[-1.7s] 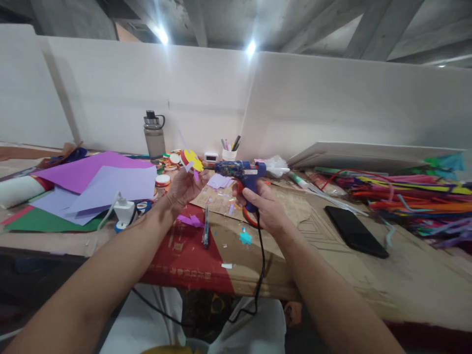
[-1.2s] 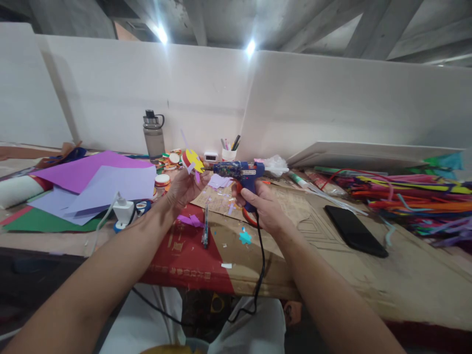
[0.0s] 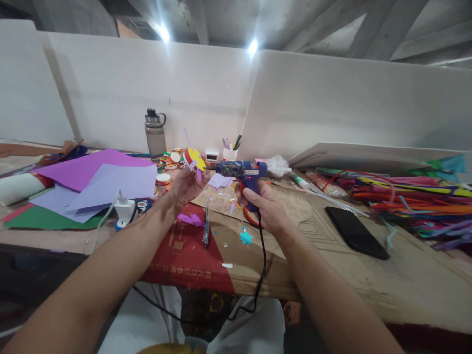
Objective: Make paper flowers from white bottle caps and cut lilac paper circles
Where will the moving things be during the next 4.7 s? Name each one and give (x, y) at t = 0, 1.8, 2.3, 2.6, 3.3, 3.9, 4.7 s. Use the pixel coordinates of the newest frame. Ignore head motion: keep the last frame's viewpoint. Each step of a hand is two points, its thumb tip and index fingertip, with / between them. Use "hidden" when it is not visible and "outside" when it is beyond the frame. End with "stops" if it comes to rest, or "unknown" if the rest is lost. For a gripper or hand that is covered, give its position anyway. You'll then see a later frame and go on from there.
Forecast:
round white cap flower with red rim and purple petals: (195, 158) (201, 156) (208, 161) (209, 162) (213, 167) (214, 177) (219, 186)
blue hot glue gun: (246, 173) (271, 192) (280, 197) stops
small lilac paper strip: (232, 207) (232, 207) (232, 207) (233, 204) (239, 195) (236, 184) (239, 183)
left hand: (197, 157)/(201, 151) (203, 163)/(201, 163) (208, 166)/(207, 167) (210, 168)/(207, 168) (213, 171)/(214, 170) (218, 178)/(218, 170) (224, 185)/(225, 179)
right hand: (243, 189)/(241, 184) (265, 189)/(269, 191) (234, 204)/(236, 206) unknown

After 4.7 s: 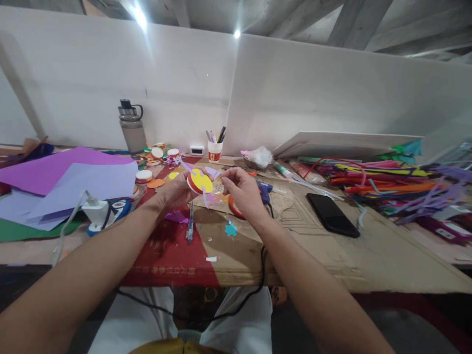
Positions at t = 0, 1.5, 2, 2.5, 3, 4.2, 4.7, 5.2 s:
round white cap flower with red rim and purple petals: (199, 181) (199, 175) (206, 167) (210, 162) (211, 164) (215, 180) stops
left hand: (204, 180)/(205, 173) (201, 175)/(202, 170) (204, 173)/(204, 172) (203, 169)/(203, 169) (204, 170)/(203, 169) (209, 177)/(209, 176) (212, 179)/(215, 180) (211, 178)/(213, 181)
right hand: (222, 178)/(223, 178) (216, 183)/(214, 184) (218, 182)/(219, 169) (228, 177)/(230, 163) (229, 176)/(230, 165) (219, 183)/(216, 181) stops

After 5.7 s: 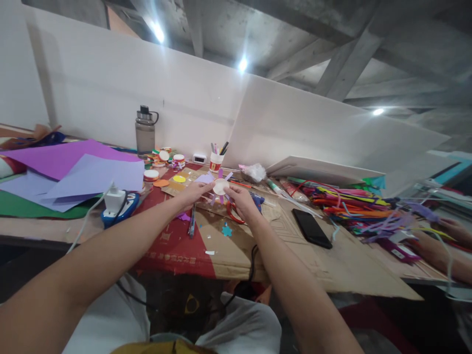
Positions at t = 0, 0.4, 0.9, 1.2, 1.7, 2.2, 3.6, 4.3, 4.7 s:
round white cap flower with red rim and purple petals: (221, 187) (221, 187) (221, 187) (221, 187) (221, 187) (220, 186) (200, 173) stops
scissors with red and yellow handles: (234, 209) (234, 209) (234, 209) (234, 209) (234, 209) (234, 209) (239, 182) (233, 192) (233, 192)
left hand: (218, 183)/(216, 192) (218, 183)/(216, 193) (218, 183)/(216, 194) (218, 183)/(216, 195) (219, 184)/(216, 195) (218, 184)/(217, 187) (200, 168)/(201, 169) stops
right hand: (223, 189)/(220, 188) (223, 189)/(220, 188) (223, 188)/(219, 188) (223, 188)/(219, 189) (223, 189)/(220, 188) (224, 186)/(221, 187) (231, 194)/(234, 175) (225, 194)/(228, 196) (225, 193)/(226, 196)

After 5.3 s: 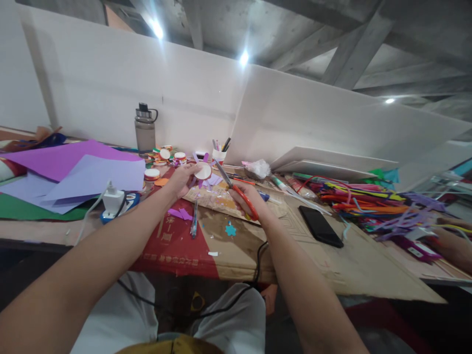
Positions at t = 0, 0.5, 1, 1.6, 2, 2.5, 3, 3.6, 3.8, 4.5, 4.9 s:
round white cap flower with red rim and purple petals: (203, 170) (202, 170) (202, 179) (203, 184) (203, 186) (203, 186) (202, 169) (205, 179) (205, 186) (204, 192) (204, 193)
scissors with red and yellow handles: (235, 189) (240, 184) (244, 187) (241, 192) (239, 192) (240, 192) (243, 186) (246, 180) (244, 189) (239, 194) (238, 195)
left hand: (203, 167)/(200, 169) (205, 167)/(203, 166) (208, 175)/(207, 175) (207, 181)/(208, 181) (208, 183)/(207, 182) (208, 183)/(209, 184) (203, 166)/(199, 164) (209, 176)/(209, 173) (209, 183)/(212, 178) (206, 191)/(212, 181) (205, 193)/(211, 180)
right hand: (228, 191)/(231, 195) (229, 188)/(232, 191) (236, 190)/(239, 194) (233, 196)/(240, 201) stops

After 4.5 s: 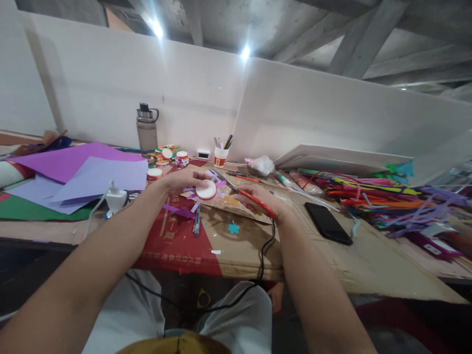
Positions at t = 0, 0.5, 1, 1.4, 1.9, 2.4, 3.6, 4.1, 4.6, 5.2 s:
round white cap flower with red rim and purple petals: (206, 190) (206, 191) (206, 189) (199, 159) (200, 161) (204, 163) (191, 154) (196, 159) (202, 164) (205, 166)
scissors with red and yellow handles: (240, 192) (240, 192) (239, 190) (243, 179) (233, 184) (233, 185) hidden (228, 200) stops
left hand: (207, 189)/(213, 178) (206, 191)/(213, 178) (207, 185)/(210, 178) (198, 159)/(196, 157) (199, 160)/(197, 159) (205, 162)/(202, 156) (192, 155)/(186, 154) (195, 157)/(191, 157) (202, 162)/(198, 161) (204, 164)/(202, 163)
right hand: (233, 197)/(240, 203) (232, 198)/(241, 205) (232, 193)/(240, 199) (234, 179)/(236, 183) (223, 185)/(228, 192) (223, 183)/(230, 192) unknown

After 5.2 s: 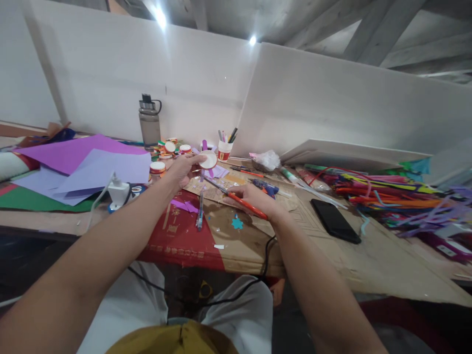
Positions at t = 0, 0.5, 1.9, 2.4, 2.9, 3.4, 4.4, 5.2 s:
round white cap flower with red rim and purple petals: (208, 159) (209, 160) (198, 153) (205, 156) (208, 160) (207, 159) (209, 160) (199, 153)
scissors with red and yellow handles: (230, 195) (230, 195) (238, 178) (233, 179) (234, 179) (233, 178) (233, 179) (242, 182)
left hand: (208, 157)/(205, 156) (208, 158)/(207, 157) (197, 152)/(197, 151) (205, 155)/(205, 149) (209, 156)/(208, 150) (209, 155)/(208, 150) (210, 156)/(210, 150) (198, 150)/(200, 147)
right hand: (222, 200)/(228, 205) (222, 201)/(229, 206) (229, 178)/(230, 181) (224, 179)/(227, 190) (225, 177)/(228, 189) (225, 177)/(227, 189) (224, 177)/(226, 188) (233, 180)/(234, 183)

